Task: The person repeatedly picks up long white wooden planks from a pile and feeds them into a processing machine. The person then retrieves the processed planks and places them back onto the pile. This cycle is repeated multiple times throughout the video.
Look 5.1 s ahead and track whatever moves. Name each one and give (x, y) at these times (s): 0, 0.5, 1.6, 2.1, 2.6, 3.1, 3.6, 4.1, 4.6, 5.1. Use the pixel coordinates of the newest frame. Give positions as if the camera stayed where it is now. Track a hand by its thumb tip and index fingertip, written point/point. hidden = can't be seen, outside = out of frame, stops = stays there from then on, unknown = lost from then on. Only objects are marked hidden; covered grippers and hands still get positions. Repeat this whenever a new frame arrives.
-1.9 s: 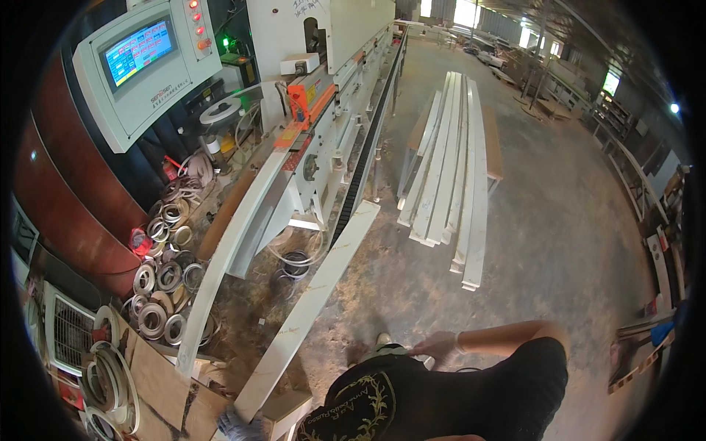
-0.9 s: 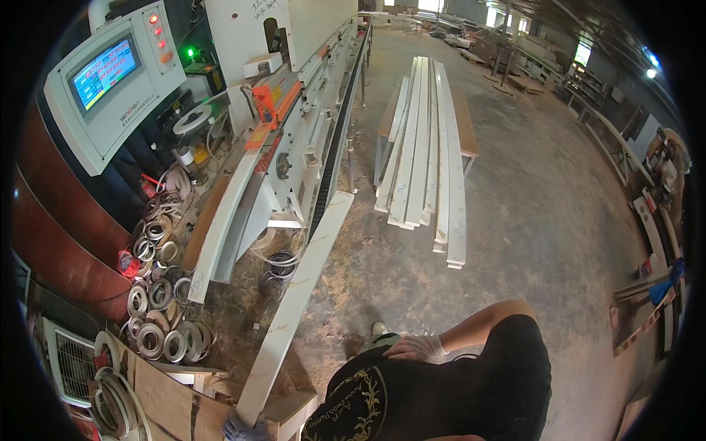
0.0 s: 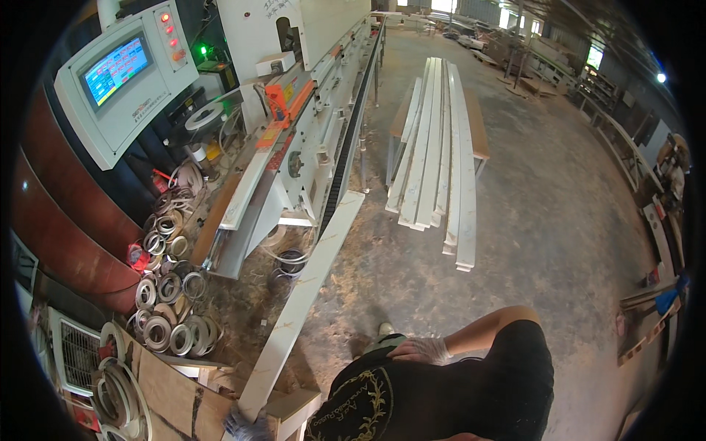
long white marbled plank: (284, 333) (271, 365) (217, 338) (213, 293) (215, 279) (207, 302) (208, 304) (210, 300) (212, 289) (218, 267)
left hand: (267, 411)/(236, 406) (264, 415)/(236, 405) (221, 373)/(194, 352) (222, 308)/(199, 293) (225, 290)/(203, 279) (214, 336)/(192, 328) (213, 352)/(190, 344) (215, 350)/(190, 342) (212, 353)/(188, 341) (213, 342)/(191, 336)
right hand: (409, 366)/(393, 359) (412, 364)/(395, 356) (416, 354)/(403, 348) (413, 338)/(398, 330) (393, 271)/(382, 265) (243, 241)/(244, 216) (231, 235)/(240, 212) stops

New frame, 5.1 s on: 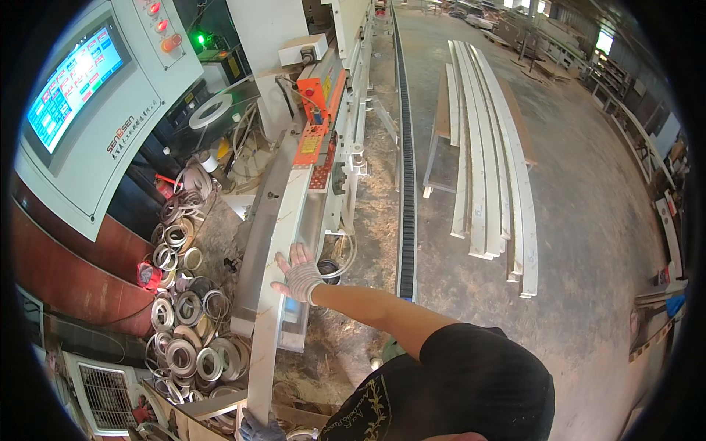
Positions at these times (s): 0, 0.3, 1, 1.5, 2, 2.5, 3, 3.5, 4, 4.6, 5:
long white marbled plank: (268, 329) (268, 328) (266, 336) (265, 348) (265, 346) (267, 336) (269, 330) (265, 340) (267, 320) stops
left hand: (277, 412)/(250, 409) (277, 412)/(250, 410) (274, 416)/(243, 408) (276, 418)/(245, 411) (277, 417)/(245, 411) (275, 410)/(244, 404) (282, 363)/(254, 357) (280, 391)/(257, 378) (276, 386)/(257, 374) stops
right hand: (276, 284)/(281, 253) (276, 285)/(281, 254) (278, 283)/(284, 251) (277, 284)/(282, 252) (278, 284)/(283, 251) (278, 278)/(283, 246) (285, 243)/(290, 214) (310, 335)/(297, 309) (367, 358)/(359, 342) (381, 359)/(379, 351) (382, 361)/(379, 353)

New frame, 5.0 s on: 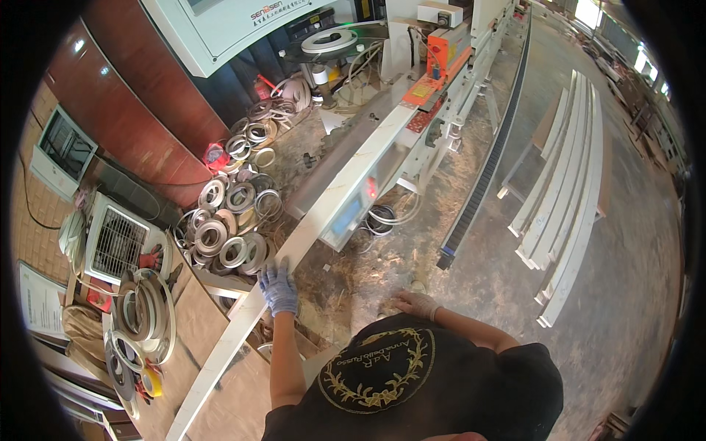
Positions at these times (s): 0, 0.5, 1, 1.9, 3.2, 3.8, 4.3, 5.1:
long white marbled plank: (321, 214) (332, 199) (351, 176) (428, 129) stops
long white plank: (592, 196) (592, 196) (592, 196) (591, 205) (578, 201) (518, 251) (435, 309) (382, 345)
left hand: (289, 277)/(284, 259) (289, 278)/(283, 259) (288, 279)/(283, 260) (344, 283)/(324, 269) (537, 273)/(533, 272) (403, 381)/(394, 372) (389, 364)/(394, 348) (297, 417)/(296, 404)
right hand: (396, 305)/(397, 298) (395, 306)/(397, 303) (395, 309)/(396, 302) (535, 304)/(554, 303) (543, 295)/(558, 278) (544, 219)/(527, 220) (504, 263)/(490, 268) (539, 198)/(524, 201)

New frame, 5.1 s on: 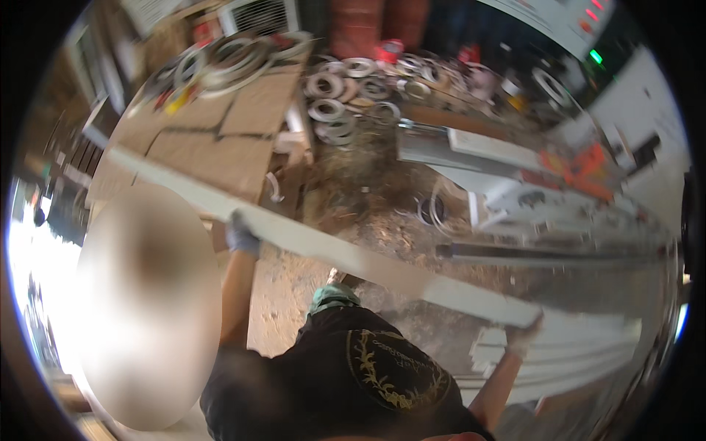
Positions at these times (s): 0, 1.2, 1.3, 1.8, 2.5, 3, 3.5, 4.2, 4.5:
long white plank: (336, 252) (342, 136) (354, 138) (360, 138) (357, 133) (359, 130) (363, 131) stops
left hand: (231, 210)/(242, 207) (265, 140)/(266, 118) (265, 140)/(268, 118) (280, 140)/(283, 120) (309, 141)/(308, 121) (320, 137)/(319, 117) stops
right hand: (538, 311)/(527, 300) (407, 234)/(399, 232) (413, 254)/(406, 249) (408, 275)/(403, 271) (405, 252)/(400, 250) (411, 217)/(406, 216) (406, 228)/(400, 227) (398, 226)/(393, 226) (398, 227)/(393, 227)

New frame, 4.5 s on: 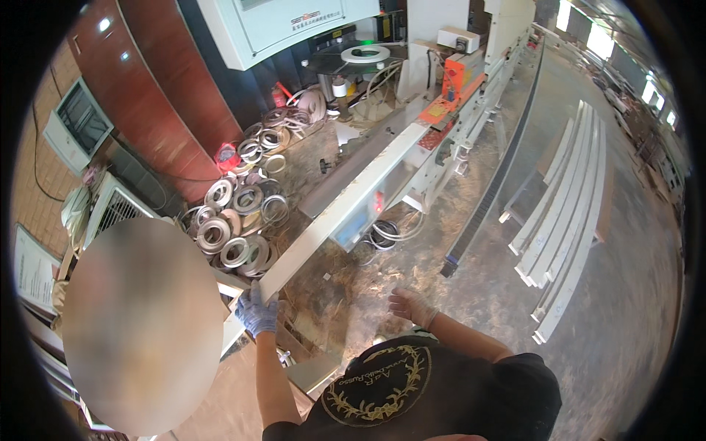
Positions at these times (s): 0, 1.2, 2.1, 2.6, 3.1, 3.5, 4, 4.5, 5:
long white plank: (296, 254) (295, 255) (289, 263) (295, 261) (300, 250) (305, 252) (324, 223) (319, 220) (323, 210)
left hand: (275, 299)/(255, 282) (275, 299)/(254, 284) (275, 300)/(254, 284) (275, 300)/(254, 284) (273, 300)/(250, 284) (283, 291)/(263, 274) (317, 254)/(297, 237) (311, 279)/(293, 256) (322, 277)/(305, 257)
right hand: (397, 289)/(392, 292) (394, 292)/(389, 294) (367, 232)/(374, 216) (341, 215)/(360, 191) (342, 219)/(358, 191) (355, 209)/(367, 181) (377, 197)/(387, 172) (415, 317)/(414, 312) (462, 330)/(469, 330)

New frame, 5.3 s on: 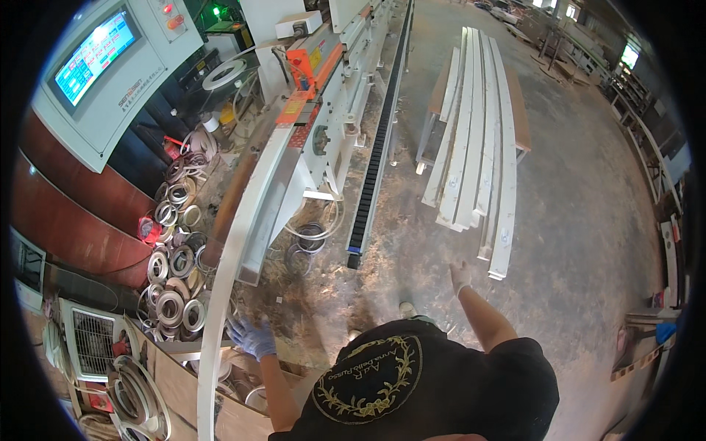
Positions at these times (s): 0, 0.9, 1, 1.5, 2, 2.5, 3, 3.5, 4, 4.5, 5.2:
long white plank: (475, 135) (488, 133) (490, 134) (493, 159) (440, 198) (357, 359) (332, 380) (280, 412) (254, 383) (246, 386) (249, 379)
left hand: (264, 319)/(239, 312) (376, 318)/(354, 307) (393, 304)/(376, 292) (416, 288)/(416, 286) (298, 422)/(293, 404) (294, 435)/(290, 422) (299, 421)/(298, 402) outside (252, 417)/(237, 418) (265, 415)/(239, 415) (270, 415)/(242, 414)
right hand: (448, 264)/(463, 260) (463, 222)/(460, 226) (465, 224)/(464, 230) (433, 279)/(429, 287) (410, 204)/(399, 213) (442, 169)/(426, 180) (439, 164)/(422, 172) (337, 263)/(327, 280) (292, 315)/(290, 319) (335, 258)/(336, 250) (341, 251)/(337, 230)

